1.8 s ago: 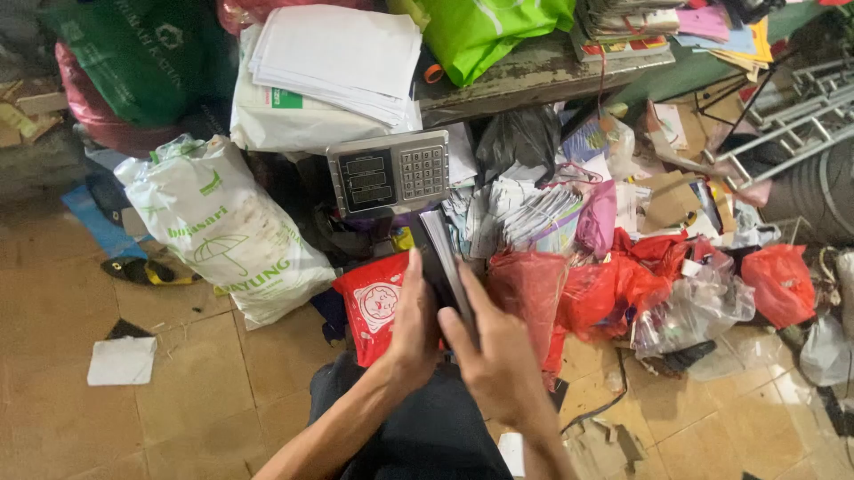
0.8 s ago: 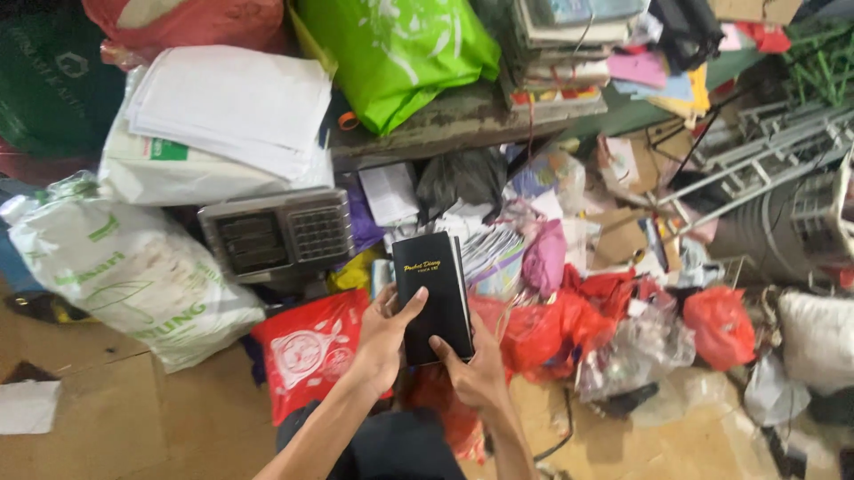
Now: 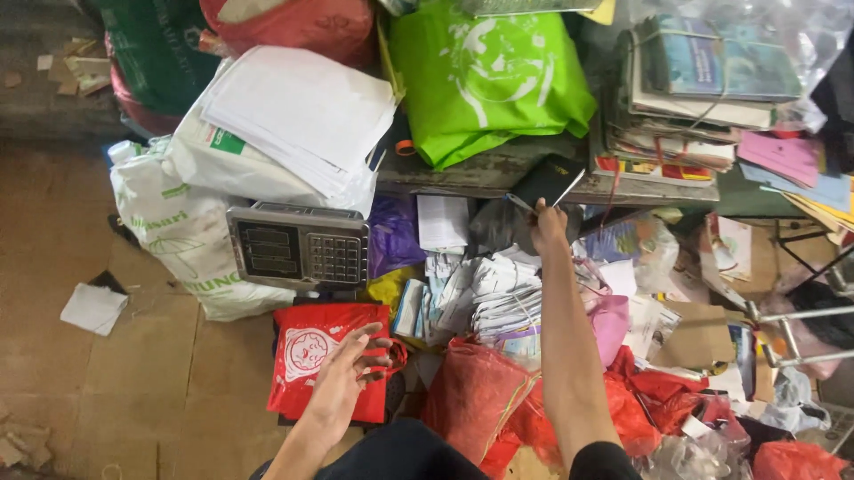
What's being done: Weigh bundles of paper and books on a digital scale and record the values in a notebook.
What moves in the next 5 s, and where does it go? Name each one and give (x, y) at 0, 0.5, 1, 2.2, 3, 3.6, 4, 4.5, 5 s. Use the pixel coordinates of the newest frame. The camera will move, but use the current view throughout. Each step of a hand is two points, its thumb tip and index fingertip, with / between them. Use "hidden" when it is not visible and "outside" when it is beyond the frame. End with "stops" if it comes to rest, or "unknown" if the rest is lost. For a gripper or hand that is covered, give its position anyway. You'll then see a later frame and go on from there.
red printed tote bag: (324, 360) (324, 360) (324, 360) (356, 372) (354, 388) (331, 385) (305, 390) (325, 402) (201, 420)
left hand: (363, 337)/(379, 327) (367, 332)/(384, 325) (333, 339)/(351, 337) (312, 420)/(312, 418) (319, 416)/(319, 411) (278, 406)/(283, 402) (269, 408)/(276, 403) (290, 422)/(297, 403) (236, 402)/(261, 397)
right hand: (540, 198)/(538, 199) (515, 204)/(519, 194) (446, 351)/(425, 356) (417, 359)/(420, 362) (408, 378)/(414, 389) (363, 378)/(360, 401) (292, 385)/(289, 402) (180, 444)/(202, 473) outside

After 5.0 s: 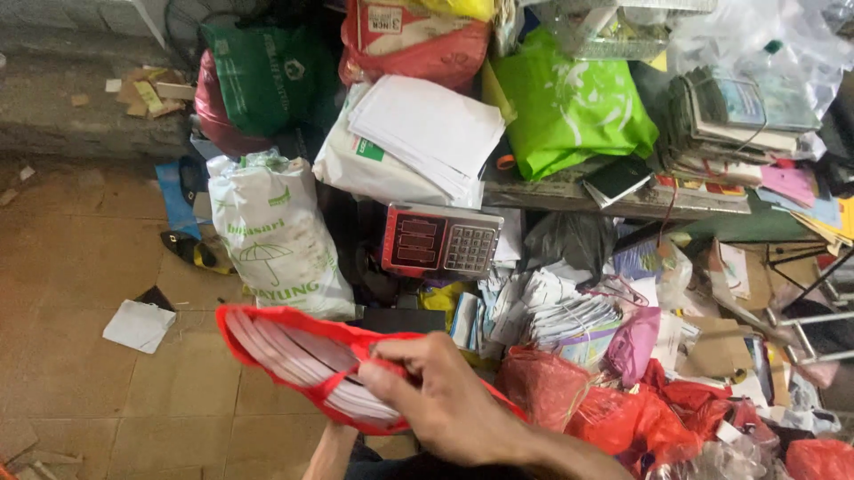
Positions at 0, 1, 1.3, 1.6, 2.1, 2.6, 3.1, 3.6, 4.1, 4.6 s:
red printed tote bag: (340, 367) (406, 119) (414, 118) (410, 115) (398, 116) stops
left hand: (372, 350)/(389, 348) (348, 67)/(302, 84) (404, 128)/(389, 74) (399, 135)/(379, 81) (400, 141)/(378, 82) (452, 250)/(456, 205) (379, 382)/(376, 385) (455, 343)/(445, 348) (538, 355)/(529, 355) (564, 327)/(558, 330)
right hand: (364, 367)/(377, 387) (496, 94)/(499, 122) (466, 120)/(501, 100) (498, 142)/(507, 126) (547, 383)/(537, 374) (529, 405)/(518, 393) (561, 424)/(553, 415) (582, 424)/(571, 416) (575, 378)/(570, 374) (583, 345)/(584, 342)

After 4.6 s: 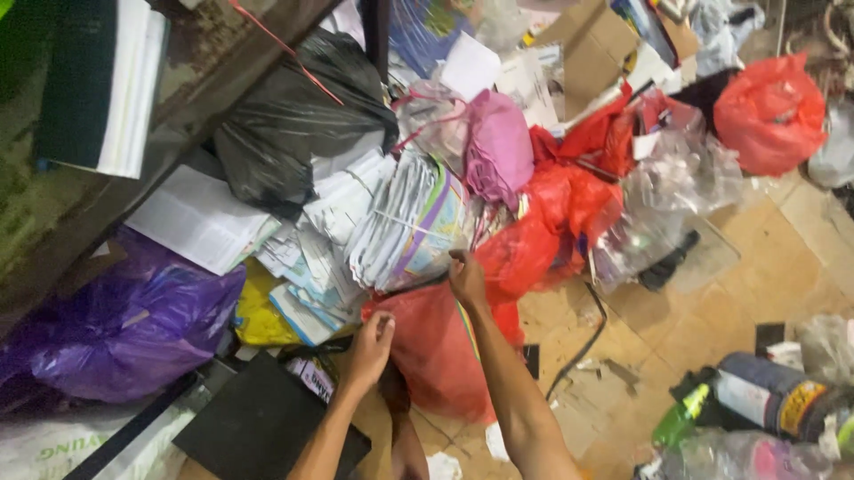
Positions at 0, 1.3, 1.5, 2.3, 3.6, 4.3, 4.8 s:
tied paper bundle with colorful cover: (407, 223) (412, 225) (415, 228) (395, 306) (307, 421) (269, 447) (246, 468)
left hand: (391, 320)/(393, 320) (369, 369)/(376, 374) (365, 382)/(372, 389) (306, 477)/(316, 473) outside outside (281, 433)/(197, 448)
right hand: (454, 261)/(454, 253) (457, 239)/(457, 245) (452, 242)/(454, 244) (394, 332)/(402, 332) outside outside/(232, 472) (376, 333)/(374, 323)

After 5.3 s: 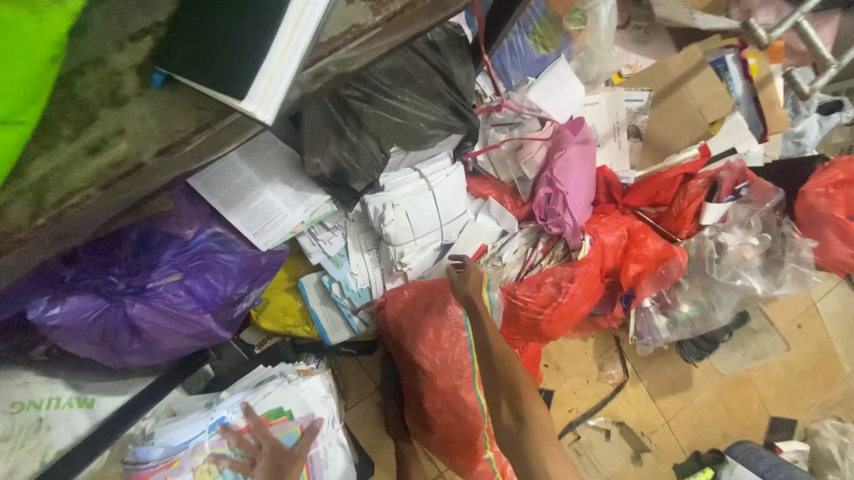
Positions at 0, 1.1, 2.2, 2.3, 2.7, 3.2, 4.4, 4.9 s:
tied white paper bundle: (419, 213) (419, 218) (420, 206) (421, 210) (415, 229) (366, 416) outside outside
left hand: (324, 426)/(243, 402) (359, 415)/(324, 390) (425, 274)/(421, 258) (422, 283)/(420, 272) (398, 333)/(396, 321) (325, 439)/(277, 415) outside outside
right hand: (448, 266)/(451, 256) (442, 236)/(448, 240) (437, 232)/(444, 225) (440, 233)/(444, 228) (422, 254)/(432, 248) (355, 466)/(366, 464) outside outside

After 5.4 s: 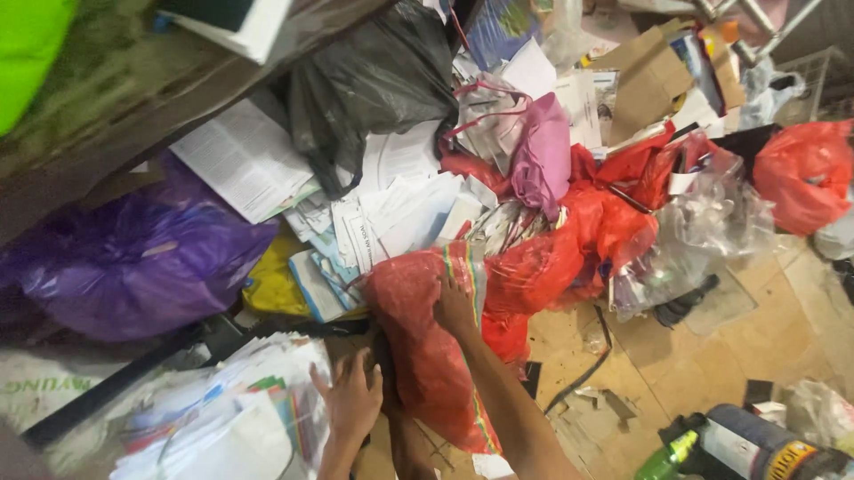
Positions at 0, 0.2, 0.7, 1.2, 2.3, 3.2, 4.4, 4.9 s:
red woven sack with striped edge: (430, 340) (431, 344) (444, 358) (445, 382) (437, 298) (429, 297) (412, 382) (412, 382)
left hand: (380, 369)/(364, 349) (392, 379)/(389, 365) (386, 393)/(385, 382) (410, 378)/(381, 364) (383, 287)/(377, 282) (322, 457)/(301, 428) outside outside
right hand: (441, 303)/(442, 276) (436, 272)/(436, 236) (474, 337)/(479, 298) (520, 477)/(510, 457) (489, 329)/(482, 327) (443, 392)/(434, 370) outside outside/(89, 449)

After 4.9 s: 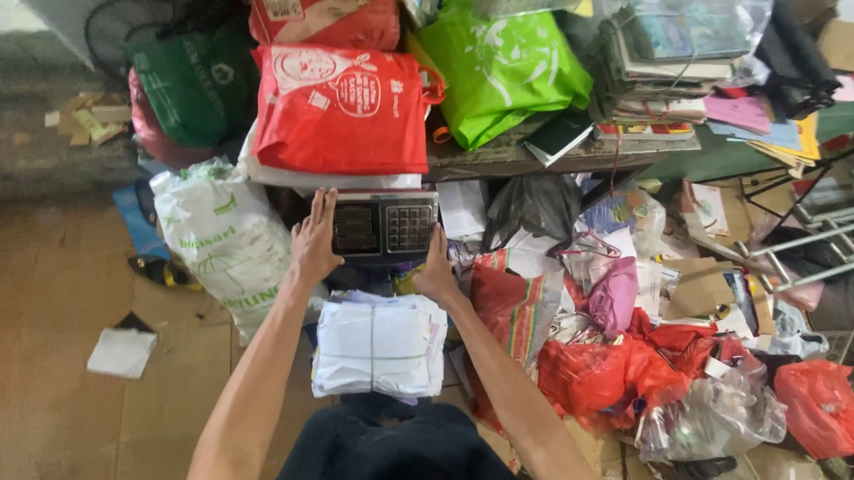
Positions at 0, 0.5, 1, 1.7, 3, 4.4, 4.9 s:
left hand: (340, 264)/(331, 189) (349, 261)/(326, 189) (338, 265)/(328, 192) (364, 253)/(356, 183) stops
right hand: (414, 272)/(439, 224) (410, 258)/(434, 218) (421, 265)/(435, 222) (411, 254)/(425, 202) (414, 276)/(411, 222) (411, 276)/(409, 226) (410, 265)/(414, 212)

